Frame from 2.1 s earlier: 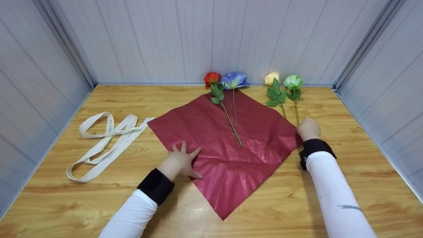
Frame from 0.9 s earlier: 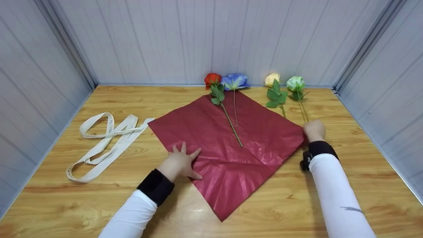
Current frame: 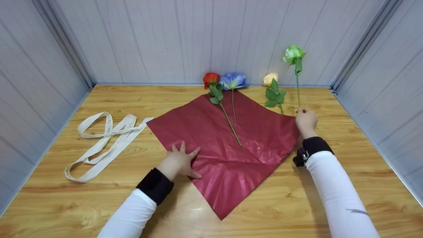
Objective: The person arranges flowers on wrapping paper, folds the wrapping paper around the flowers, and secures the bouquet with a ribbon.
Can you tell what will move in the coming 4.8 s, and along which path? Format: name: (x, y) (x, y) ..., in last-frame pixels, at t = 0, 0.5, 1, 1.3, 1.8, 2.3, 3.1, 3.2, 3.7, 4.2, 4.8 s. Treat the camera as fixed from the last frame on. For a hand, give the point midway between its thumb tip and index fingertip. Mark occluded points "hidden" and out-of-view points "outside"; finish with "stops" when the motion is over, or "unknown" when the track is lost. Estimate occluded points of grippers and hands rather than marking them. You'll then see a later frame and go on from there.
pale green artificial rose: (297, 76) (300, 52) (297, 48) (265, 69) (244, 93) (233, 94) (228, 99) stops
right hand: (298, 109) (293, 93) (284, 86) (257, 102) (241, 120) (235, 121) (234, 129) (234, 129) (244, 124) (278, 117) (285, 122)

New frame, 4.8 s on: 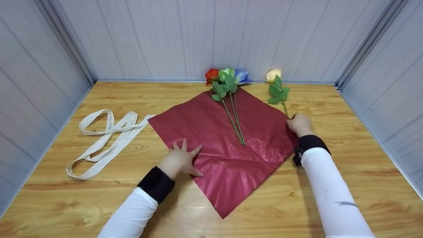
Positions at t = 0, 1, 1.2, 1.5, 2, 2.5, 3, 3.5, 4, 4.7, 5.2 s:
cream artificial rose: (281, 97) (279, 97) (278, 96) (280, 96) (286, 93) (308, 66) (320, 48) (325, 32) (276, 65) (246, 92) (244, 97)
right hand: (289, 119) (287, 125) (286, 124) (290, 121) (301, 116) (308, 102) (305, 90) (300, 77) (257, 103) (241, 122) (240, 127)

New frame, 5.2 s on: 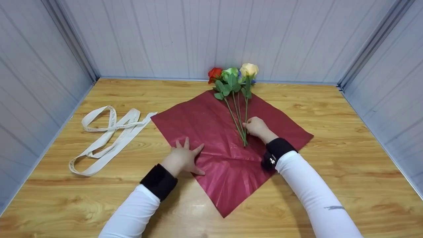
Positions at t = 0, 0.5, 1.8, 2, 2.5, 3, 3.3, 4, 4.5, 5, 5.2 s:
burgundy wrapping paper: (227, 139) (227, 139) (227, 139) (227, 139) (227, 139) (227, 139) (227, 139) (228, 139) (229, 134) (230, 131) (230, 131)
right hand: (243, 126) (244, 126) (241, 124) (240, 126) (240, 125) (246, 133) (251, 143) (264, 164) (266, 155) (272, 152) (271, 153)

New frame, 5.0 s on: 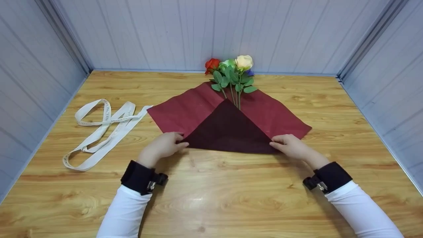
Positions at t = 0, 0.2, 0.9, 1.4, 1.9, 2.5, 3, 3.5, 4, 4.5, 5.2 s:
left hand: (185, 142) (184, 142) (181, 139) (209, 150) (211, 156) (209, 155) (210, 159) (210, 158) (202, 156) (202, 159) (196, 158)
right hand: (270, 145) (270, 146) (268, 145) (262, 140) (212, 148) (210, 150) (218, 155) (235, 154) (254, 155) (264, 155) (267, 150)

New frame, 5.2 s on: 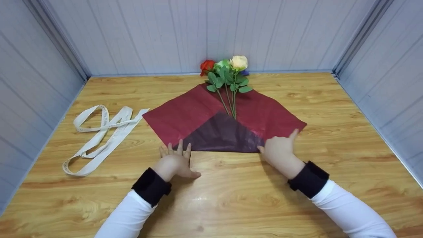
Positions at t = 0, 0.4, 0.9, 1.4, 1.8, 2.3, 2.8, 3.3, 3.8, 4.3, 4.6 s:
burgundy wrapping paper: (223, 124) (224, 123) (224, 123) (225, 123) (224, 123) (224, 123) (224, 122) (227, 119) (233, 118) (238, 117) (242, 117)
left hand: (193, 159) (192, 155) (184, 143) (172, 139) (162, 128) (153, 131) (175, 124) (195, 121) (215, 120) (218, 124) (227, 129)
right hand: (263, 148) (235, 141) (235, 143) unknown

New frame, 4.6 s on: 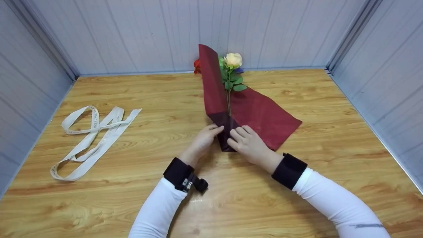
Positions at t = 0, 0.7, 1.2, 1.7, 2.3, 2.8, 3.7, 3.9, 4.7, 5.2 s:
pale green artificial rose: (224, 74) (224, 74) (224, 74) (224, 74) (218, 71) (218, 74) (218, 72) (218, 72) (212, 75) (212, 76)
cream artificial rose: (229, 85) (229, 85) (229, 85) (229, 85) (233, 71) (233, 74) (238, 75) (238, 75) (237, 79) (237, 80)
burgundy wrapping paper: (237, 116) (239, 114) (239, 114) (239, 114) (238, 117) (238, 121) (238, 118) (237, 118) (237, 124) (237, 126)
left hand: (222, 129) (224, 135) (227, 137) (230, 140) (227, 147) (225, 152) (231, 129) (231, 126) (230, 134) (232, 145)
right hand: (231, 140) (230, 140) (231, 144) (238, 135) (245, 134) (245, 138) (243, 136) (242, 136) (244, 140) (244, 141)

